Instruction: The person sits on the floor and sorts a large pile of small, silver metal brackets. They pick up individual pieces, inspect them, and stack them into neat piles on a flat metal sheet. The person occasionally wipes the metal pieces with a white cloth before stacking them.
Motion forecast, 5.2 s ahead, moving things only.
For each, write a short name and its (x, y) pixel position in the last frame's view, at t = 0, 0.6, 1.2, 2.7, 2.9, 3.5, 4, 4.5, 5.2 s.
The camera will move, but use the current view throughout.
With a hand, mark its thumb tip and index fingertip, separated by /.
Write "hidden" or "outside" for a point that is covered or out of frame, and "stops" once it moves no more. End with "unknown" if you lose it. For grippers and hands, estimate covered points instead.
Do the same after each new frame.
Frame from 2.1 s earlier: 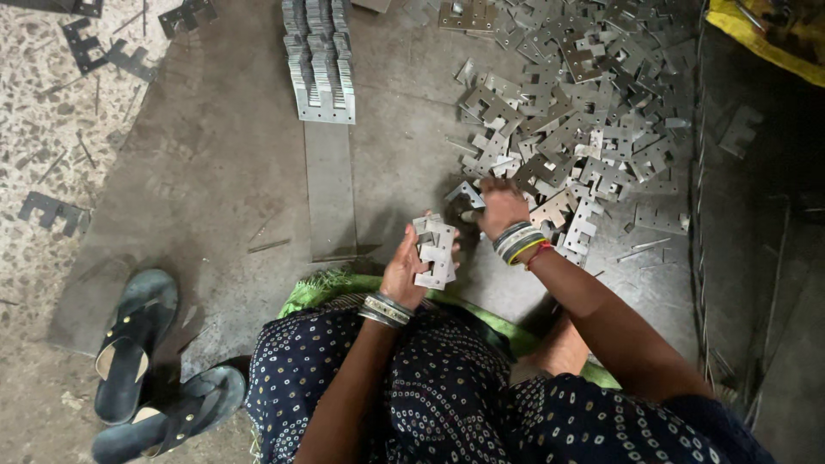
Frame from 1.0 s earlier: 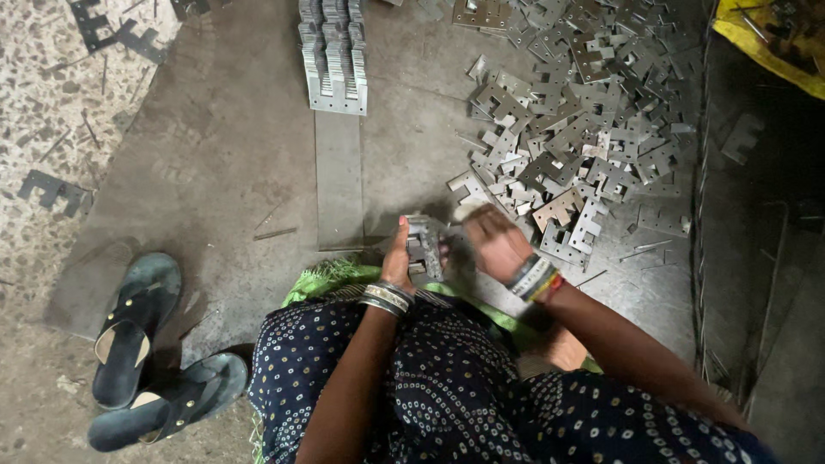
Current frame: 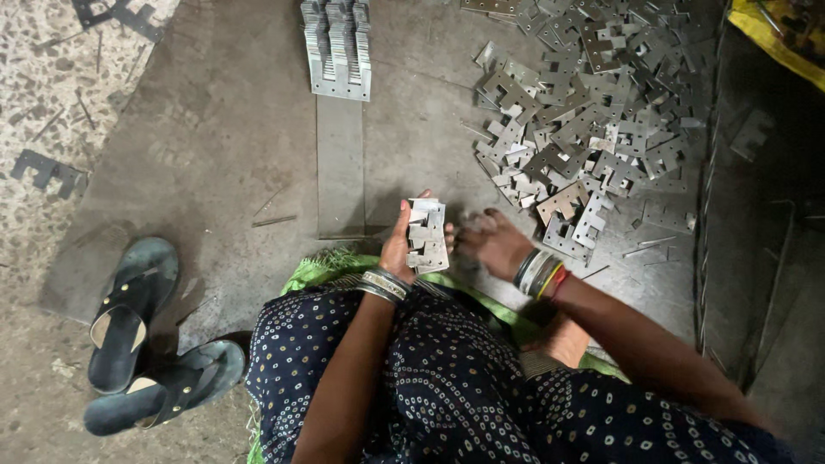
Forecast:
E-shaped metal bracket: hidden hidden hidden hidden hidden (457, 195) (451, 212) hidden hidden
right hand: (492, 248)/(465, 240) (490, 215)/(487, 196) (517, 117)/(523, 96) (506, 231)/(513, 208) (492, 237)/(491, 212) (483, 212)/(464, 186) (466, 203)/(466, 191) (503, 146)/(513, 122) (517, 156)/(524, 137)

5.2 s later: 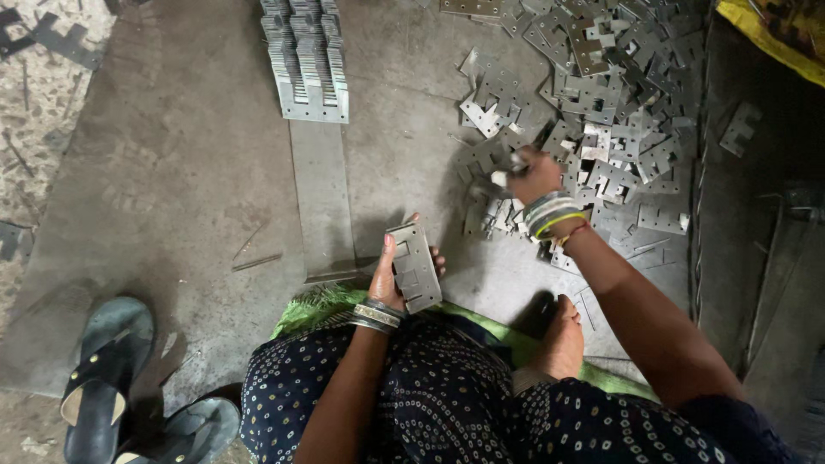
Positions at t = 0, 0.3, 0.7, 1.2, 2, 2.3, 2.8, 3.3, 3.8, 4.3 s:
stack of E-shaped metal brackets: (414, 267) (417, 266) (416, 265) (416, 265) (403, 268) (413, 267) (417, 258) (423, 261) (423, 249) (423, 264)
shiny silver metal plate: hidden hidden hidden (511, 190) outside hidden hidden hidden hidden hidden
E-shaped metal bracket: hidden hidden hidden hidden hidden hidden hidden (491, 173) (467, 208) hidden
left hand: (385, 234)/(416, 221) (400, 237)/(424, 224) (408, 236)/(420, 219) (370, 237)/(420, 222) (417, 252)/(419, 246) (410, 241)/(425, 246) (411, 238)/(425, 234) (391, 226)/(432, 230) (403, 234)/(424, 227) (426, 241)/(438, 240)
right hand: (504, 174)/(509, 154) (505, 199)/(513, 179) (551, 169)/(569, 150) (533, 205)/(530, 194) outside (555, 132)/(549, 118) (531, 167)/(537, 139) (502, 191)/(478, 174) (490, 192)/(479, 166) (528, 123)/(527, 94)

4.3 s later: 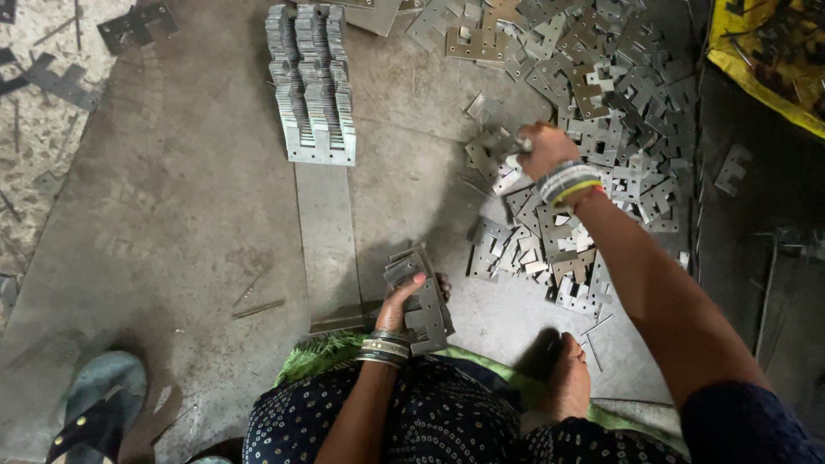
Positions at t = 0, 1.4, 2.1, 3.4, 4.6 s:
left hand: (423, 276)/(434, 273) (408, 268)/(424, 265) (408, 268)/(419, 256) (421, 273)/(427, 267) (402, 267)/(409, 252)
right hand: (519, 160)/(518, 133) (497, 190)/(491, 163) (494, 211)/(482, 197) (512, 175)/(522, 166) (462, 208)/(462, 181)

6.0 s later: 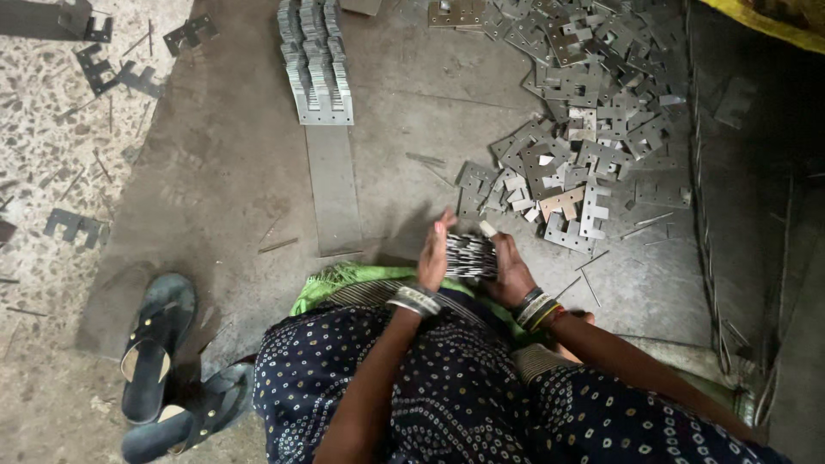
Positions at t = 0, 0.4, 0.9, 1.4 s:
stack of E-shaped metal brackets: (469, 255) (474, 254) (492, 258) (453, 241)
left hand: (441, 225)/(450, 210) (432, 225)/(445, 206) (481, 281)/(476, 236) (461, 267)/(437, 236)
right hand: (478, 279)/(494, 232) (478, 285)/(498, 227) (492, 282)/(511, 235) (503, 283)/(520, 239)

